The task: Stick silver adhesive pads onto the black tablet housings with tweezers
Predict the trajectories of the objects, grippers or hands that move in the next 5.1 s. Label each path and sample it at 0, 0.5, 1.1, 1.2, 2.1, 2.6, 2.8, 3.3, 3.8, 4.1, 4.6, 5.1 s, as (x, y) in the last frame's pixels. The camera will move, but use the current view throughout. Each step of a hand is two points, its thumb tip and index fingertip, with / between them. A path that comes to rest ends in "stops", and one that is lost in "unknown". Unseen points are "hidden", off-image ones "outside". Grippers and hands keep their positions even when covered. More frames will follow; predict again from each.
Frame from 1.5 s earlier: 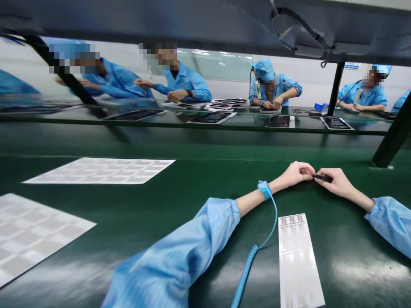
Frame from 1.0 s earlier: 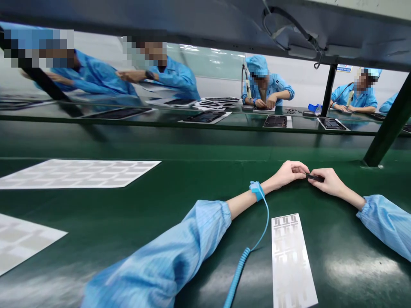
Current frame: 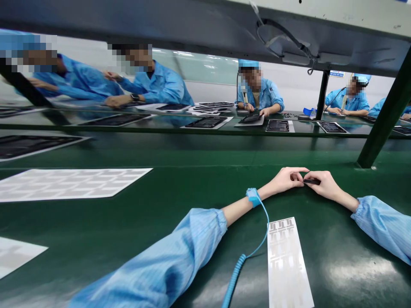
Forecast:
black tweezers: (312, 181) (311, 183) (310, 181) (310, 183) (315, 174) (315, 173) (316, 173) (315, 175) (314, 179) (313, 181) (313, 179) (315, 176)
left hand: (307, 179)/(308, 175) (306, 176)/(306, 171) (306, 175)/(306, 171) (305, 173)/(305, 169) (305, 173)/(305, 170) (304, 172)/(304, 169) (304, 172)/(304, 169) (304, 172)/(304, 169) (304, 172)/(304, 169) (304, 172)/(304, 169) (303, 170)/(303, 168) (301, 167)/(301, 166)
right hand: (301, 182)/(304, 183) (300, 185)/(303, 186) (301, 182)/(306, 185) (300, 184)/(305, 186) (304, 175)/(309, 180) (304, 174)/(309, 179) (304, 174)/(309, 179) (303, 175)/(308, 181) (301, 179)/(306, 182) (302, 180)/(308, 183) (303, 178)/(308, 180) (304, 174)/(308, 177)

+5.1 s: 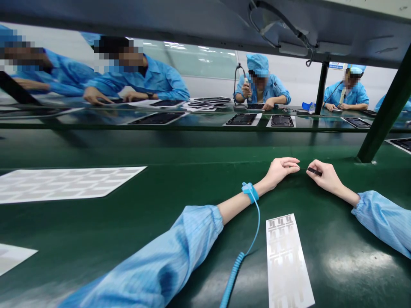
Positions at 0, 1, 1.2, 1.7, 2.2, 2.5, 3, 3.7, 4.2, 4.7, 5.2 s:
black tweezers: (315, 172) (315, 174) (315, 174) (314, 175) (319, 169) (319, 167) (319, 166) (394, 165) (376, 165) (321, 169) (323, 169)
left hand: (299, 163)/(299, 162) (303, 168)/(303, 167) (303, 168)/(303, 167) (304, 169)/(304, 168) (302, 165)/(301, 165) (301, 164)/(300, 164) (300, 164)/(300, 164) (298, 161)/(297, 163) (297, 163)/(296, 165) (300, 169)/(297, 172) (300, 171)/(297, 173)
right hand: (303, 170)/(307, 172) (302, 173)/(307, 177) (302, 174)/(306, 177) (302, 176)/(307, 179) (304, 169)/(309, 176) (305, 166)/(309, 173) (306, 165)/(309, 173) (378, 161)/(379, 165) (365, 168)/(367, 168) (320, 170)/(321, 166) unknown

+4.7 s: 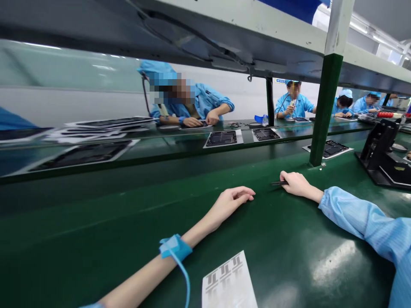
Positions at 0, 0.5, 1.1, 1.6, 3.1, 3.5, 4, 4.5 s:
black tweezers: (280, 183) (282, 182) (285, 182) (289, 185) (287, 165) (283, 156) (278, 157) (290, 199)
black tablet housing on white liner sheet: (329, 149) (329, 149) (329, 149) (329, 149) (329, 149) (291, 156) (290, 157) (239, 210)
left hand: (255, 191)/(252, 196) (256, 194)/(254, 197) (258, 194)/(256, 196) (263, 197)/(261, 198) (266, 199)/(262, 200) (264, 200)/(260, 201) (264, 201)/(260, 201) (240, 212)/(235, 216)

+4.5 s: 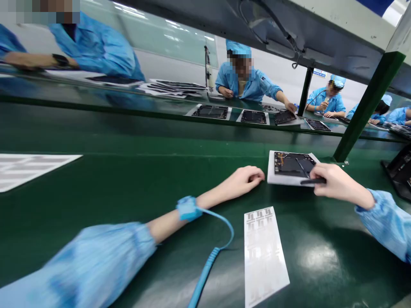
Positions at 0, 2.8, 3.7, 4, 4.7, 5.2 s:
black tweezers: (313, 181) (299, 248) (289, 245) (287, 244) (355, 251) (363, 271)
black tablet housing on white liner sheet: (295, 165) (321, 217) stops
small silver adhesive pad: hidden hidden (272, 290) (272, 288) (319, 277) (315, 273)
left hand: (268, 180)/(262, 182) outside/(295, 243) outside/(291, 245) (268, 305)/(295, 236) (297, 288)/(303, 292) (303, 307)/outside
right hand: (318, 186)/(315, 185) (282, 256)/(292, 275) (274, 256)/(284, 263) (270, 261)/(279, 269) (341, 247)/(341, 264) (340, 256)/(344, 278)

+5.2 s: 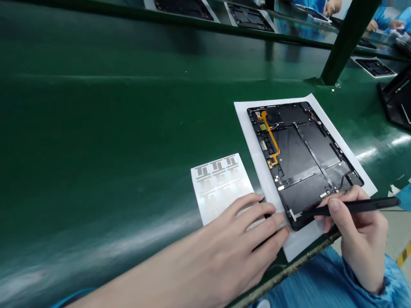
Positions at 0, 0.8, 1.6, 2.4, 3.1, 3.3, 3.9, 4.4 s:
black tweezers: (350, 208) (349, 213) (350, 210) (340, 210) (340, 208) (340, 207) (348, 227) (344, 207)
left hand: (279, 253)/(287, 240) (279, 254)/(284, 245) (278, 241)/(299, 227) (274, 242)/(297, 228) (260, 231)/(289, 217) (260, 232)/(288, 219) (263, 228)/(291, 217) (259, 229)/(289, 228)
right hand: (325, 197)/(326, 214) (320, 203)/(323, 218) (323, 207)/(326, 215) (309, 207)/(314, 220) (311, 199)/(319, 221) (311, 199)/(319, 222) (308, 222)/(315, 232) (321, 217)/(321, 214)

